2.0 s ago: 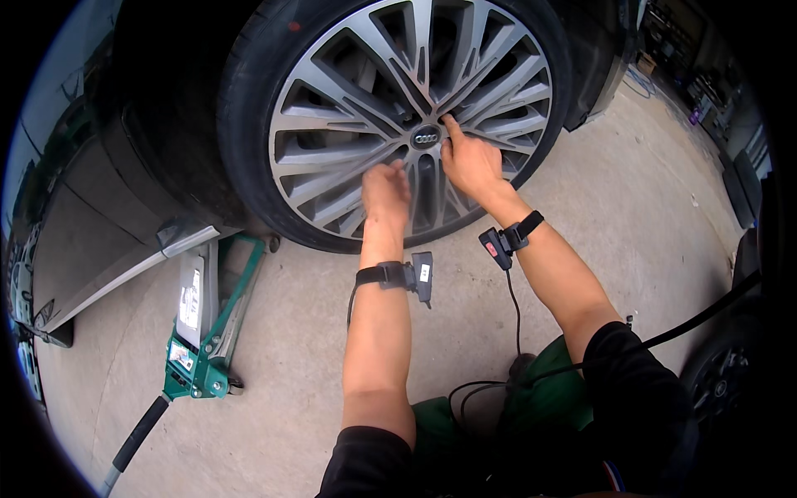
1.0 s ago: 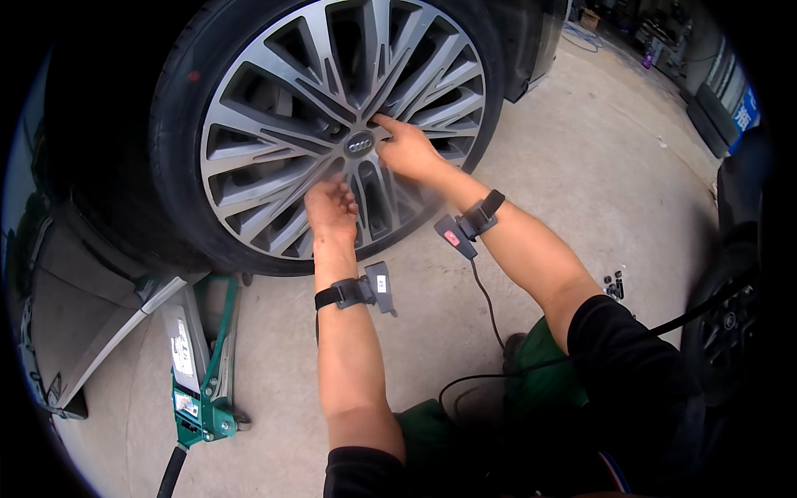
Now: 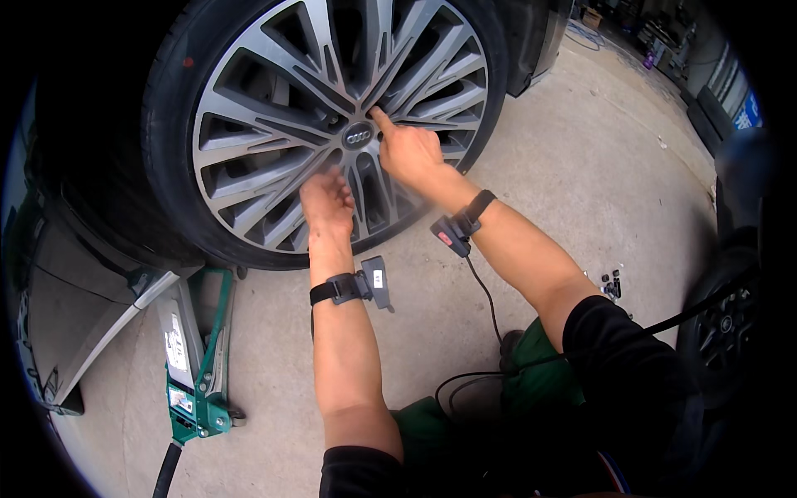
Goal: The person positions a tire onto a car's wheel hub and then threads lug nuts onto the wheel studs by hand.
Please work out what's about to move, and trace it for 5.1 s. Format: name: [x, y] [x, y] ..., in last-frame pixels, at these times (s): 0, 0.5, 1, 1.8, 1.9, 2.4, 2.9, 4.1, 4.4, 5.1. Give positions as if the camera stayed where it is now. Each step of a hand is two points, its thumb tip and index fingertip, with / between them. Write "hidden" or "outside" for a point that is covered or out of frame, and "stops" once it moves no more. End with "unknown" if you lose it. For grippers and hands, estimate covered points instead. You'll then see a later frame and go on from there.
silver lug bolt with socket key: hidden hidden hidden hidden hidden hidden [600, 294] [588, 245] [493, 179] [351, 164]
left hand: [328, 177]/[336, 169] [325, 179]/[335, 169] [326, 180]/[335, 170] [330, 179]/[338, 170] [330, 178]/[340, 170] [326, 177]/[333, 169] [314, 180]/[317, 170] [341, 175]/[346, 167] [455, 155]/[451, 162] [337, 149]/[347, 148]
right hand: [390, 141]/[381, 111] [378, 141]/[374, 106] [380, 138]/[370, 114] [373, 111]/[369, 114] [391, 95]/[394, 102] [617, 236]/[612, 240] [594, 300]/[600, 292] [592, 241]/[584, 242] [496, 169]/[485, 180] [360, 165]/[369, 169]

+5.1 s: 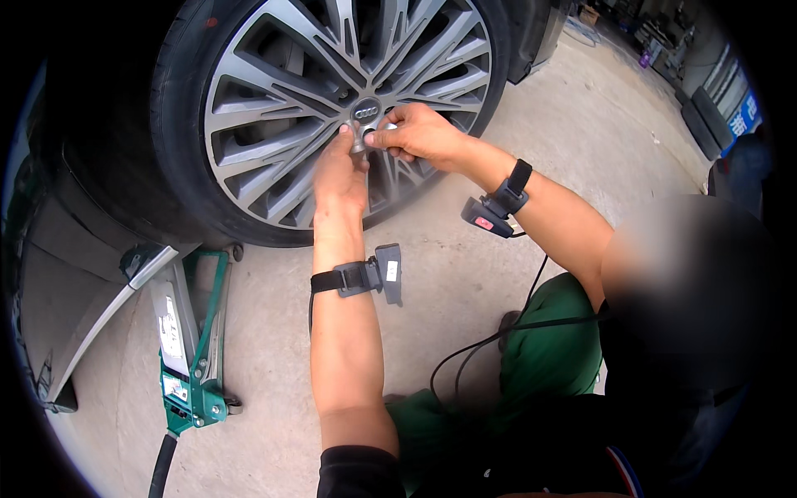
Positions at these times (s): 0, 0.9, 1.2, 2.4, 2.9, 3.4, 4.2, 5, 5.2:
silver lug bolt with socket key: [359, 139] [342, 146] [335, 158] [339, 138] [335, 135] [339, 130] [360, 117] stops
left hand: [344, 125]/[354, 124] [321, 137]/[332, 134] [315, 152]/[324, 149] [331, 144]/[344, 146] [303, 164]/[312, 164] [306, 168]/[315, 167] [319, 157]/[329, 156] stops
right hand: [369, 139]/[376, 144] [343, 151]/[349, 159] [340, 166]/[353, 159] [346, 150]/[355, 158] [332, 149]/[350, 140] [332, 138]/[352, 126] [350, 124]/[363, 130] [352, 130]/[369, 131] [349, 128]/[365, 125]

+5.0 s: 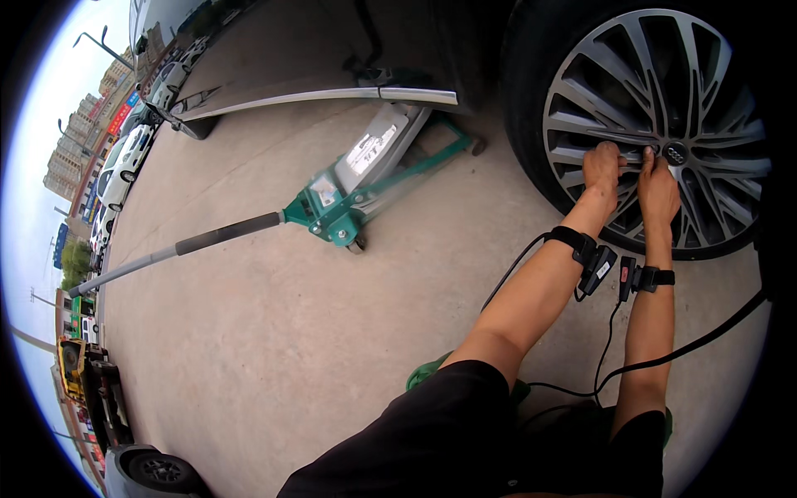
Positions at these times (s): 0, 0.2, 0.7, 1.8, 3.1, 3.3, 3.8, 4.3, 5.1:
left hand: [611, 146]/[617, 152] [612, 146]/[618, 152] [610, 147]/[615, 151] [604, 149]/[607, 150] [603, 148]/[605, 149] [600, 147]/[601, 149] [593, 142]/[595, 146] [590, 143]/[595, 145] [600, 147]/[602, 151]
right hand: [649, 152]/[656, 166] [649, 149]/[657, 159] [647, 152]/[659, 166] [645, 150]/[655, 161] [643, 147]/[652, 161] [639, 153]/[653, 163] [633, 152]/[643, 159] [634, 155]/[641, 158] [633, 152]/[647, 155]

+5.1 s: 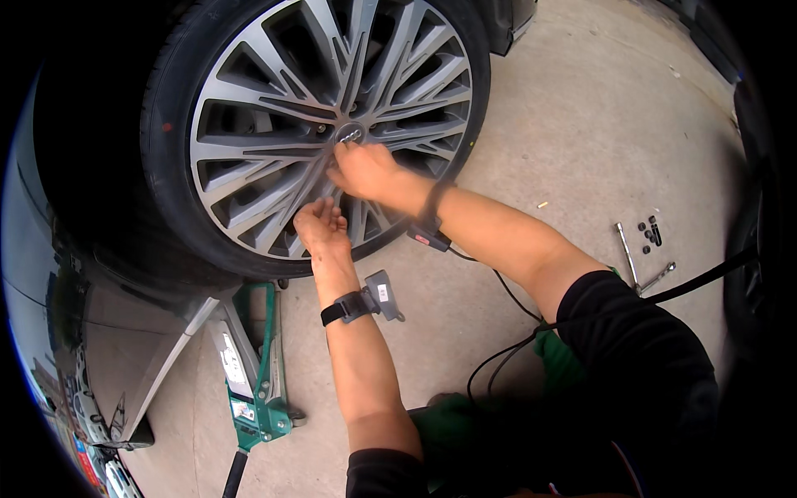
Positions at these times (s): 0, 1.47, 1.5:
chrome cross lug wrench: [638, 289] [645, 237] [643, 228]
left hand: [315, 202]/[320, 200] [417, 200]/[422, 197] [422, 207]/[427, 204]
right hand: [334, 173]/[347, 156] [652, 279]/[656, 297] [650, 271]/[655, 291]

